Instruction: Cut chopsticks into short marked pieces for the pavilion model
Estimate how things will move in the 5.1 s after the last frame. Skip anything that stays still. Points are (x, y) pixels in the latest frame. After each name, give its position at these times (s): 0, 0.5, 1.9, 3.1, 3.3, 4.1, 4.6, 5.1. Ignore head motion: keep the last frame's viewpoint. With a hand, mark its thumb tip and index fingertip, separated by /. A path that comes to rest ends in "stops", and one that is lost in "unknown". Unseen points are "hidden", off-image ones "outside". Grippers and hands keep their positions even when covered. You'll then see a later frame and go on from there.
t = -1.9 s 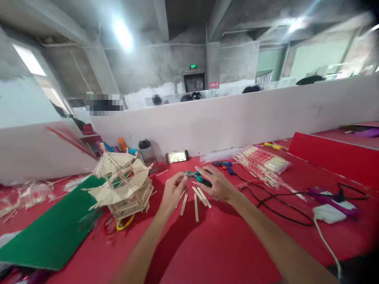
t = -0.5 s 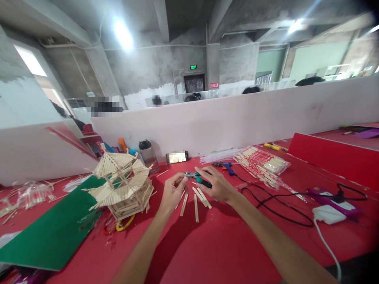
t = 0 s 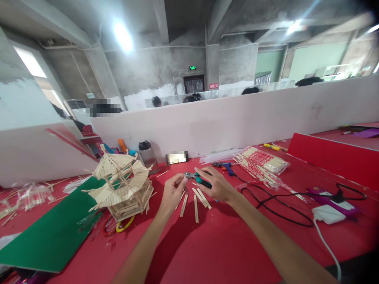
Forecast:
teal-handled cutting pliers: (198, 178) (198, 178) (194, 189) (228, 180) stops
short chopstick piece: (185, 177) (184, 178) (177, 179) (174, 193) (175, 193) (176, 197) (177, 191) (190, 183)
short chopstick piece: hidden hidden (174, 195) (174, 195) (174, 195) (175, 199) (176, 194) (191, 184)
left hand: (189, 179)/(191, 180) (188, 179)/(191, 180) (178, 181)/(178, 185) (172, 191)/(174, 188) (176, 193)/(176, 193) (177, 198)/(173, 200) (177, 193)/(176, 195) (193, 184)/(189, 182)
right hand: (199, 185)/(194, 169) (198, 184)/(196, 176) (196, 177)/(190, 190) (207, 183)/(210, 177) (207, 184)/(208, 179) (205, 184)/(205, 180) (204, 182)/(203, 181) (193, 183)/(192, 179)

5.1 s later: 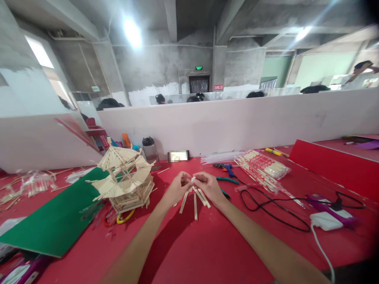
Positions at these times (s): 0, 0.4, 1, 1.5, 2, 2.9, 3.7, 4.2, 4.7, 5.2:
short chopstick piece: (192, 181) (193, 181) (198, 180) (197, 181) (203, 175) (206, 178) (199, 183) stops
short chopstick piece: (193, 181) (195, 182) (199, 181) (199, 182) (205, 176) (208, 179) (202, 183) (200, 187) (200, 184) (201, 184)
left hand: (194, 182)/(190, 180) (195, 182)/(195, 181) (197, 188)/(200, 175) (195, 188)/(199, 178) (190, 187)/(195, 181) (193, 184)/(197, 186) (198, 183)/(197, 180) (198, 181)/(194, 178) (197, 180)/(193, 177) (196, 184)/(200, 182)
right hand: (194, 181)/(194, 177) (195, 180)/(195, 178) (201, 175)/(200, 172) (200, 176)/(200, 173) (206, 171)/(207, 169) (207, 175)/(206, 172) (200, 184)/(199, 179) (198, 184)/(197, 180) (199, 181)/(197, 178) (200, 180)/(200, 176)

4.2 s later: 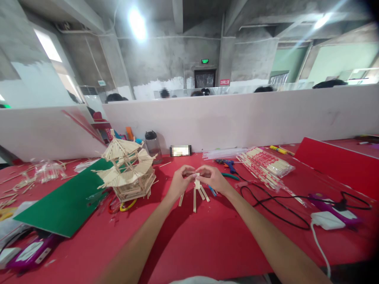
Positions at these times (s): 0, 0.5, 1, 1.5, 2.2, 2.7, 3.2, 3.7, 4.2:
left hand: (197, 174)/(194, 172) (196, 174)/(193, 171) (196, 178)/(200, 176) (199, 183)/(201, 172) (199, 185)/(201, 172) (199, 185)/(201, 173) (199, 185)/(201, 173) stops
right hand: (198, 178)/(196, 174) (198, 175)/(197, 172) (200, 174)/(199, 171) (202, 171)/(201, 167) stops

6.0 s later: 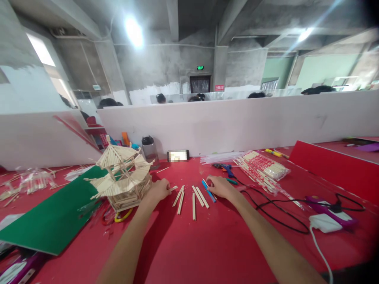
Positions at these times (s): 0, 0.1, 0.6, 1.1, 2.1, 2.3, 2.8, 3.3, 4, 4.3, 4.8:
short chopstick piece: (172, 188) (172, 188) (170, 185) (170, 191) (173, 190) (173, 189) (172, 188) (173, 186) (173, 181) (176, 180) (188, 179)
left hand: (168, 193)/(167, 192) (169, 194)/(168, 193) (167, 189)/(166, 190) (165, 195)/(165, 191) (169, 195)/(171, 194) (170, 193)/(171, 193) (169, 189)/(167, 191) (171, 187)/(168, 191) (170, 185)/(172, 185) (174, 183)/(175, 182) (189, 182)/(189, 182)
right hand: (210, 187)/(207, 183) (210, 189)/(207, 184) (212, 190)/(208, 190) (214, 189)/(209, 186) (212, 189)/(211, 189) (212, 189)/(211, 190) (212, 188)/(211, 190) (212, 186)/(211, 187) (213, 188)/(211, 188) (213, 186)/(210, 186) (201, 180)/(200, 181)

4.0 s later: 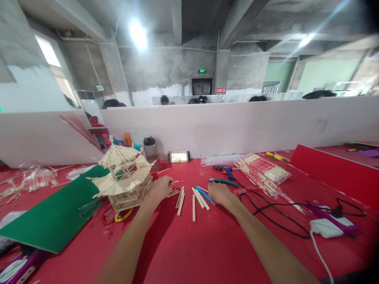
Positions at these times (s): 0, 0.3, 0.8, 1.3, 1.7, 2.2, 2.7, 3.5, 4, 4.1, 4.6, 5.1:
long chopstick section: (203, 189) (204, 189) (202, 180) (201, 176) stops
short chopstick piece: (174, 182) (177, 181) (189, 180) (196, 182) (198, 184) (198, 183) (198, 183) (198, 182) (173, 183) (172, 185) hidden hidden
left hand: (171, 185)/(173, 186) (174, 184)/(176, 183) (189, 183)/(190, 184) (196, 186)/(197, 186) (197, 191)/(201, 181) (197, 189)/(199, 184) (197, 191)/(198, 184) (197, 188)/(197, 187) (168, 186)/(168, 188) (167, 189)/(167, 190) (173, 193)/(173, 192) (173, 193)/(173, 194)
right hand: (213, 190)/(211, 190) (213, 188)/(211, 188) (202, 181)/(201, 182) (198, 179)/(199, 179) (202, 177)/(202, 176) (202, 178)/(201, 176) (201, 178)/(201, 177) (199, 179)/(200, 178) (201, 176)/(202, 177) (200, 177)/(201, 179) (200, 178)/(200, 179) (199, 180)/(198, 180)

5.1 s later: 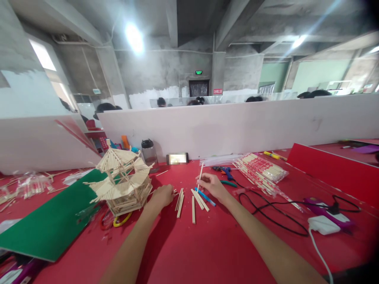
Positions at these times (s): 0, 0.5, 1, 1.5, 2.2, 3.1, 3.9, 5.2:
short chopstick piece: (175, 192) (179, 188) (190, 186) (193, 186) stops
left hand: (172, 195)/(172, 197) (179, 190)/(177, 192) (195, 188)/(192, 188) (197, 189)/(193, 187) (195, 191)/(199, 183) (195, 186)/(198, 184) (199, 189)/(196, 192) (198, 189)/(195, 194)

